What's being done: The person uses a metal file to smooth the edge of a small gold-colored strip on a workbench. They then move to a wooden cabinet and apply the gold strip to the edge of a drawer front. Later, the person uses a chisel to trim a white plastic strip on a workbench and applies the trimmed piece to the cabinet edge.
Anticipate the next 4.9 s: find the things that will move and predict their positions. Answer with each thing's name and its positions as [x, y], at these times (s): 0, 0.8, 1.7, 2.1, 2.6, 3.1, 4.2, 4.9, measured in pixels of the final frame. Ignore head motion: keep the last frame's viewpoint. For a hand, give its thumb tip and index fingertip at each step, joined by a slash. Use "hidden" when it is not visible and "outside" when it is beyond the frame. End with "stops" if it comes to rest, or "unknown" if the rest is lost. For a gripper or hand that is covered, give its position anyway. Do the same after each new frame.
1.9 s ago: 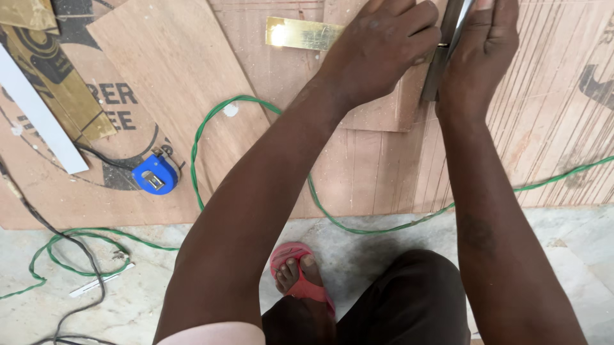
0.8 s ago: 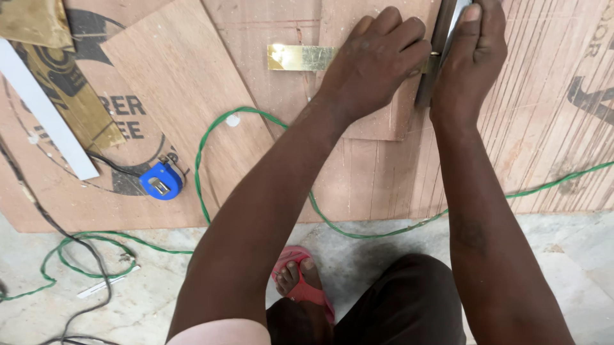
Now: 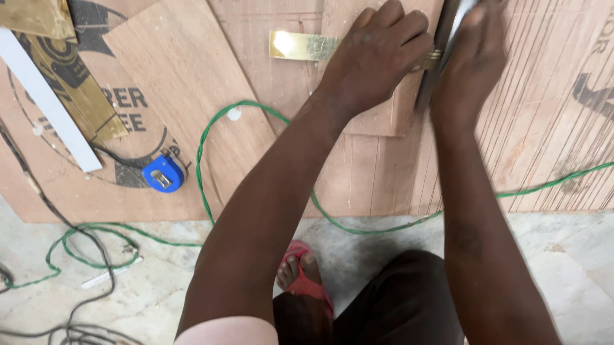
metal hand plane with red lever: [447, 43] [444, 39] [440, 56] [444, 42] [442, 54] [450, 28] stops
right hand: [478, 14]/outside [471, 11]/outside [483, 6]/outside [473, 20]/outside [460, 44]/[464, 12] [471, 15]/outside [477, 6]/outside [474, 1]/outside

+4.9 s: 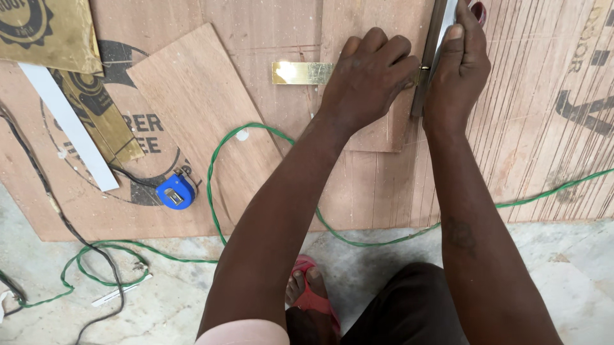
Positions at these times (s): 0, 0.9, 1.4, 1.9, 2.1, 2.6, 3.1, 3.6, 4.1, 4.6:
metal hand plane with red lever: [437, 53] [436, 58] [433, 69] [437, 51] [438, 58] [433, 74] [438, 52] [430, 86] [437, 53] [431, 84]
right hand: [456, 29]/[462, 2] [458, 36]/[459, 8] [449, 59]/[450, 30] [456, 35]/[459, 7] [455, 43]/[457, 14] [446, 66]/[450, 44] [458, 30]/[456, 2] [442, 75]/[442, 50] [455, 32]/[457, 3] [452, 48]/[456, 22]

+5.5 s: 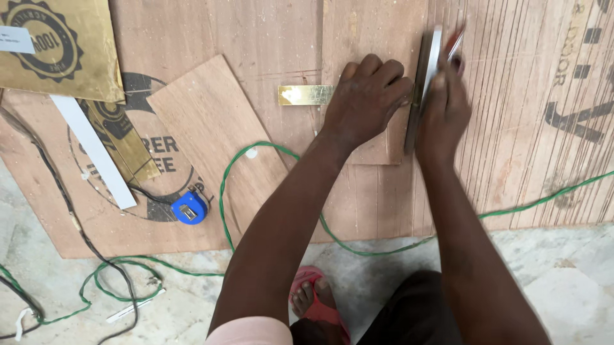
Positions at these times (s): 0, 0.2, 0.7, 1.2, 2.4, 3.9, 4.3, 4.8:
metal hand plane with red lever: [428, 88] [428, 86] [424, 108] [426, 91] [427, 90] [429, 81] [429, 68] [430, 75]
right hand: [440, 77]/[441, 55] [442, 77]/[443, 58] [435, 99]/[438, 78] [438, 83]/[440, 59] [439, 78]/[439, 55] [437, 78]/[437, 57] [444, 53]/[444, 29] [443, 64]/[443, 42]

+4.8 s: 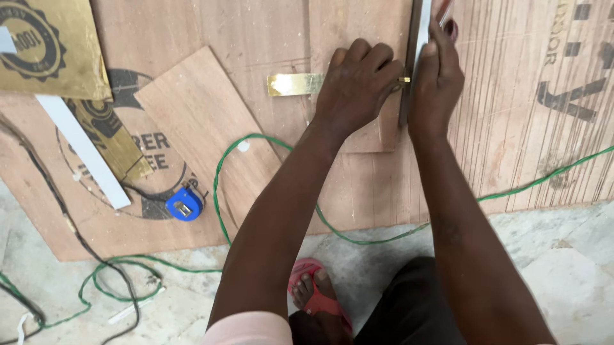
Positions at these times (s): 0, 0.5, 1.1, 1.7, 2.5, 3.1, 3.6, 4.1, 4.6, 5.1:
metal hand plane with red lever: [416, 62] [410, 86] [426, 125] [412, 78] [412, 71] [411, 65] [410, 64] [410, 67] [409, 75] [410, 83]
right hand: [428, 50]/[427, 29] [421, 81]/[420, 61] [434, 121]/[437, 99] [430, 56]/[422, 40] [430, 44]/[420, 36] [429, 39]/[420, 28] [428, 36]/[418, 30] [426, 38]/[416, 37] [430, 48]/[418, 50] [428, 63]/[422, 48]

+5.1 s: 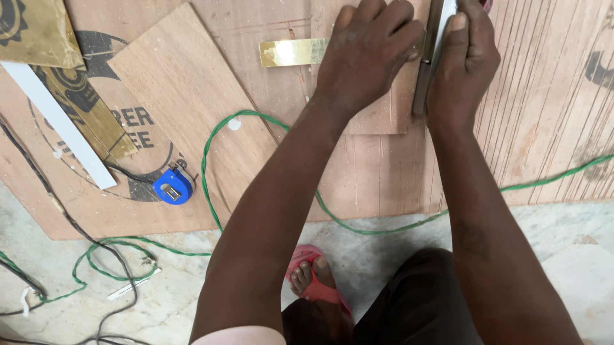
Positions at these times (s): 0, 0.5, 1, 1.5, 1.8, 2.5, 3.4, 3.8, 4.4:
metal hand plane with red lever: [435, 50] [435, 42] [437, 23] [440, 23] [439, 18] [450, 126] [444, 96] [433, 66] [430, 71]
left hand: [414, 50]/[415, 32] [413, 55]/[409, 41] [410, 51]/[411, 39] [413, 46]/[415, 33] [408, 48]/[411, 36] [414, 54]/[418, 30] [414, 62]/[413, 43] [409, 54]/[407, 47] [407, 57]/[409, 50]
right hand: [459, 23]/[454, 4] [461, 0]/outside outside [461, 2]/outside outside [424, 170]/[478, 137] [437, 75]/[461, 45] [447, 37]/[459, 5] [449, 40]/[453, 13]

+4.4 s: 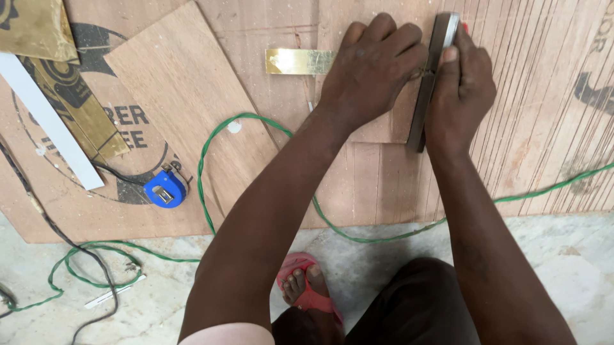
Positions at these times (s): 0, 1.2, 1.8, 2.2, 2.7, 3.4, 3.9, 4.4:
metal hand plane with red lever: [434, 81] [438, 57] [431, 88] [433, 85] [438, 55] [431, 82] [444, 48] [432, 85]
right hand: [453, 53]/[458, 27] [457, 22]/outside [448, 55]/[454, 32] [448, 55]/[454, 32] [459, 21]/outside [448, 53]/[450, 30] [462, 9]/outside [447, 54]/[449, 30]

